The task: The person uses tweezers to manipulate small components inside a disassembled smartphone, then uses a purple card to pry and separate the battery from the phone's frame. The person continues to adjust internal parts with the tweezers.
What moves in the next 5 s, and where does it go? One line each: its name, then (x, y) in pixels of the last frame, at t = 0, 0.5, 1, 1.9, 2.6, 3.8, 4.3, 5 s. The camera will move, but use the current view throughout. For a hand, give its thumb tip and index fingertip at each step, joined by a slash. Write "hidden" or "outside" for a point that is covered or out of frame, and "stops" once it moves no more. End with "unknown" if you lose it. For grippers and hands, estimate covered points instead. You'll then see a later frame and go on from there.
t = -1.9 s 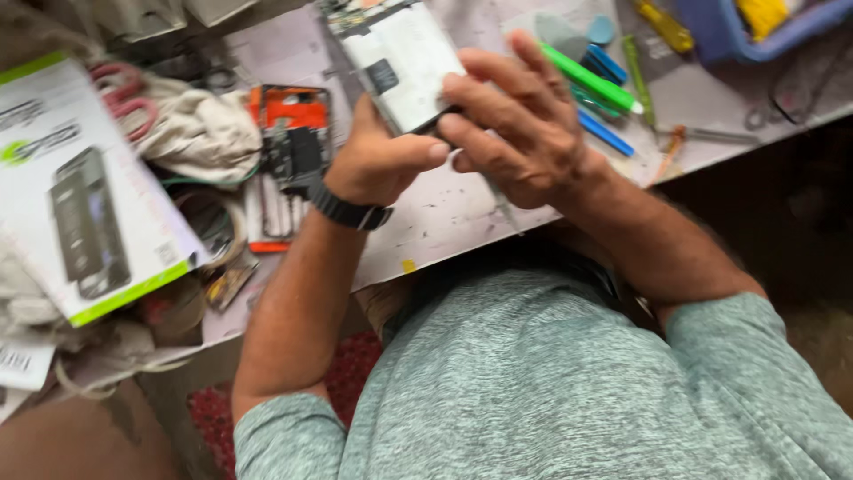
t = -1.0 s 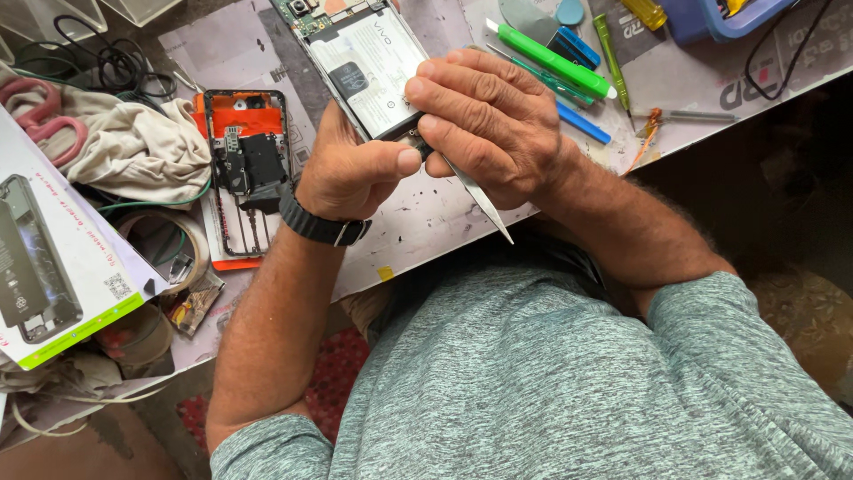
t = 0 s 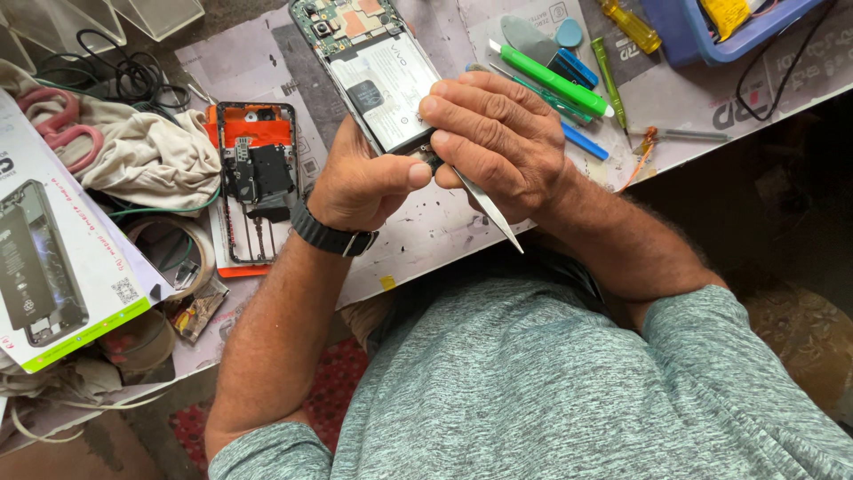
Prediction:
metal tweezers: (477, 193) (480, 193) (483, 194) (486, 195) (487, 196) (493, 194) (496, 193) (503, 192)
left hand: (419, 170)/(433, 94) (422, 173)/(434, 95) (423, 171)/(435, 94) (425, 176)/(439, 99) (425, 178)/(439, 104) (430, 183)/(443, 105) (433, 184)/(442, 108) (437, 186)/(445, 110)
right hand: (431, 177)/(444, 142) (435, 176)/(445, 142) (436, 176)/(448, 143) (435, 179)/(449, 144) (437, 182)/(449, 145) (441, 176)/(451, 145) (445, 175)/(454, 144) (449, 172)/(459, 142)

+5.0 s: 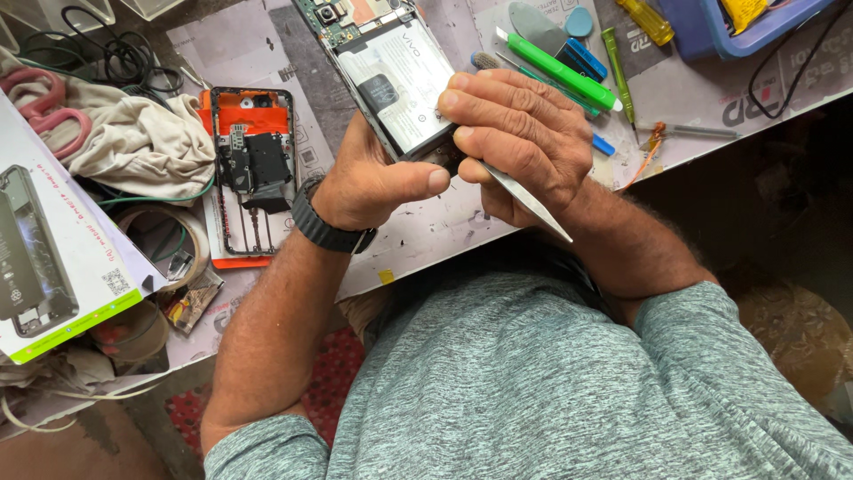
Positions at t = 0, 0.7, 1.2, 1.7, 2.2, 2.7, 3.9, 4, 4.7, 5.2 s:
opened smartphone with white battery: (393, 72) (392, 72) (386, 70) (391, 82) (361, 66) (355, 66) (371, 79) (369, 80) (381, 91) (350, 63)
metal tweezers: (512, 187) (516, 179) (507, 181) (501, 173) (520, 185) (491, 188) (498, 138) (506, 144) (491, 134) (482, 164)
left hand: (440, 178)/(449, 96) (441, 180)/(451, 95) (434, 166)/(440, 95) (384, 112)/(427, 86) (356, 112)/(383, 20) (317, 99)/(403, 51) (362, 80)/(392, 56) (342, 82)/(394, 61) (347, 88)/(414, 94) (310, 64)/(384, 58)
right hand: (455, 165)/(466, 132) (459, 159)/(465, 134) (452, 168)/(461, 126) (450, 159)/(457, 121) (477, 200)/(481, 145) (442, 202)/(450, 157) (451, 161)/(466, 130) (448, 165)/(463, 134) (440, 163)/(452, 139) (424, 172)/(445, 150)

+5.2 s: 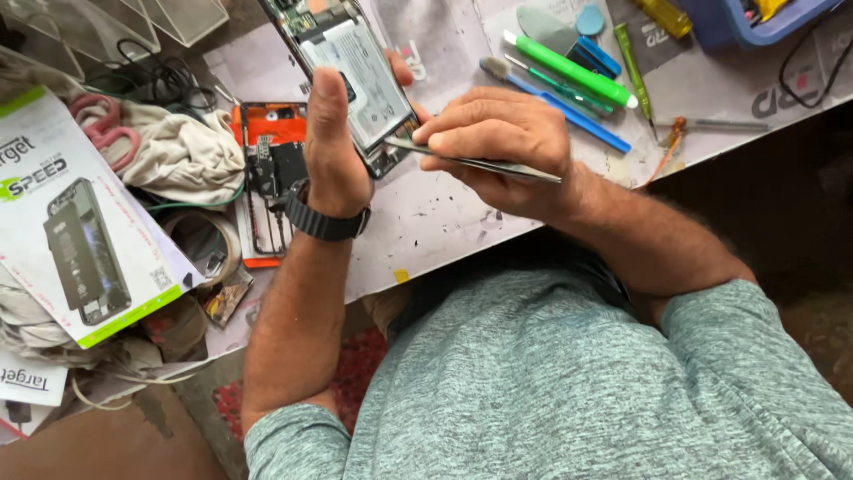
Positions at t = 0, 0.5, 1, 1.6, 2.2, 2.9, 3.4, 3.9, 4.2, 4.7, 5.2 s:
opened smartphone with white battery: (352, 73) (388, 87) (370, 70) (368, 64) (371, 69) (387, 78) (373, 75) (367, 68) (364, 67) (356, 59) (356, 56)
metal tweezers: (473, 160) (473, 135) (444, 197) (443, 188) (490, 151) (461, 117) (446, 143) (430, 193) (430, 191) (431, 185) (429, 180)
left hand: (312, 77)/(387, 66) (348, 85)/(419, 95) (314, 58)/(393, 63) (313, 50)/(387, 55) (316, 53)/(389, 56) (345, 78)/(414, 83) (328, 58)/(399, 65) (317, 55)/(383, 55) (315, 52)/(381, 57) (308, 55)/(375, 52) (317, 53)/(377, 44)
right hand: (419, 170)/(436, 147) (434, 157)/(452, 144) (421, 176)/(440, 181) (412, 171)/(439, 176) (439, 158)/(463, 136) (418, 148)/(434, 132) (399, 148)/(415, 136) (405, 180)/(418, 173) (407, 179)/(425, 175) (406, 174)/(432, 175) (400, 164)/(428, 169)

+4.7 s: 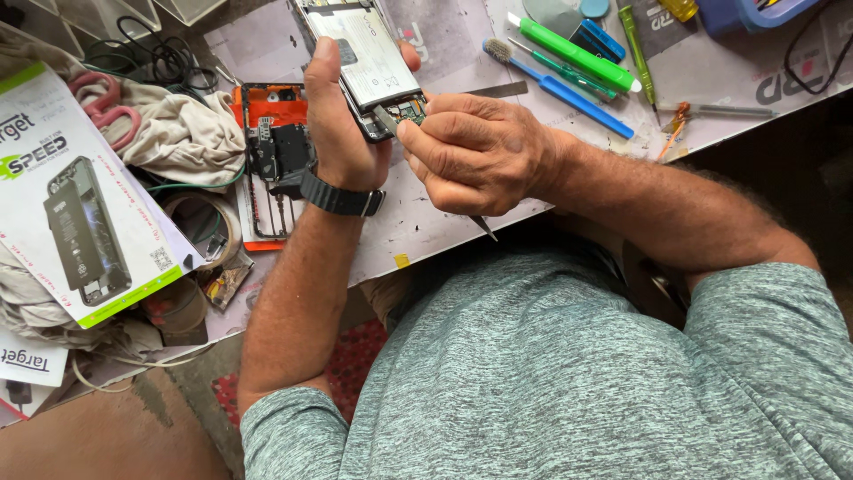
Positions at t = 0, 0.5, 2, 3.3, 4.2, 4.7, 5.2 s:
opened smartphone with white battery: (363, 48) (363, 45) (381, 51) (373, 49) (366, 37) (367, 28) (372, 22)
metal tweezers: (436, 173) (434, 168) (457, 98) (437, 175) (433, 163) (434, 154) (445, 152)
left hand: (315, 44)/(382, 41) (324, 42)/(384, 33) (348, 56)/(412, 43) (335, 48)/(401, 46) (329, 50)/(392, 36) (341, 47)/(394, 21) (343, 50)/(384, 18)
right hand: (410, 162)/(437, 163) (405, 152)/(433, 157) (417, 125)/(437, 107) (411, 162)/(429, 158) (406, 150)/(433, 151) (409, 143)/(428, 142) (409, 137)/(438, 138)

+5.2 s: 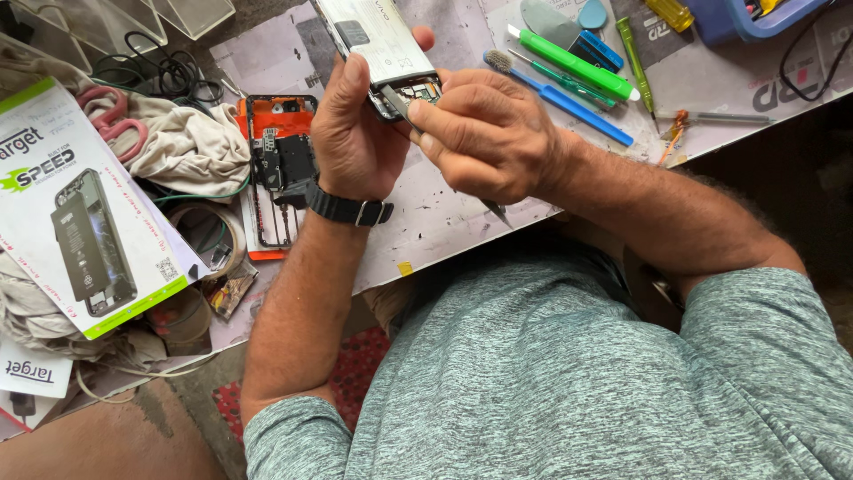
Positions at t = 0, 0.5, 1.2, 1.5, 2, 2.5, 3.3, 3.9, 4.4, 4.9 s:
opened smartphone with white battery: (376, 35) (378, 34) (387, 34) (387, 36) (405, 43) (401, 38) (382, 28) (379, 23) (375, 26) (374, 31)
metal tweezers: (446, 157) (446, 155) (439, 153) (452, 146) (459, 55) (450, 150) (435, 153) (440, 149) stops
left hand: (347, 61)/(387, 31) (345, 61)/(396, 35) (330, 56)/(409, 25) (341, 60)/(406, 26) (370, 68)/(441, 76) (364, 57)/(420, 37) (347, 57)/(400, 22) (343, 53)/(398, 23) (341, 62)/(390, 15) (342, 62)/(394, 18)
right hand: (412, 143)/(439, 144) (414, 147)/(441, 143) (411, 146)/(431, 142) (419, 131)/(426, 133) (424, 90)/(436, 86) (435, 142)/(432, 125) (406, 142)/(438, 143) (406, 129)/(440, 140) (404, 134)/(436, 141) (408, 129)/(433, 133)

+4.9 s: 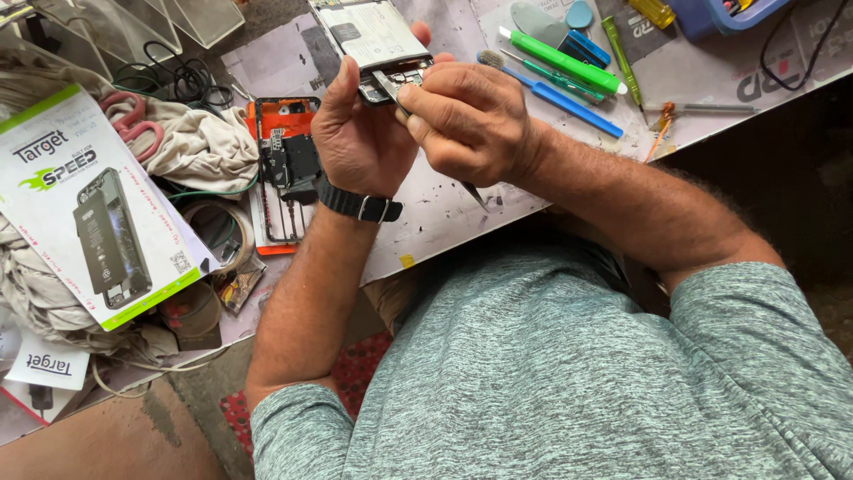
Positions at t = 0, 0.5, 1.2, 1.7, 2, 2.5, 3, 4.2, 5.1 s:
opened smartphone with white battery: (369, 35) (371, 34) (362, 49) (365, 63) (370, 67) (374, 64) (365, 52) (359, 41) (348, 68)
metal tweezers: (431, 141) (437, 137) (543, 91) (478, 111) (477, 117) (451, 154) (441, 160) (457, 150) (515, 107)
left hand: (339, 64)/(388, 22) (339, 64)/(390, 22) (390, 80)/(407, 38) (317, 73)/(390, 44) (326, 74)/(395, 46) (327, 61)/(393, 42) (321, 59)/(390, 37) (377, 97)/(365, 25) (301, 72)/(371, 30)
right hand: (402, 125)/(425, 128) (395, 116)/(422, 119) (457, 53)/(501, 45) (424, 133)/(444, 112) (424, 141)/(441, 118) (419, 145)/(422, 135) (408, 146)/(439, 148) (414, 128)/(439, 134) (449, 114)/(476, 90)

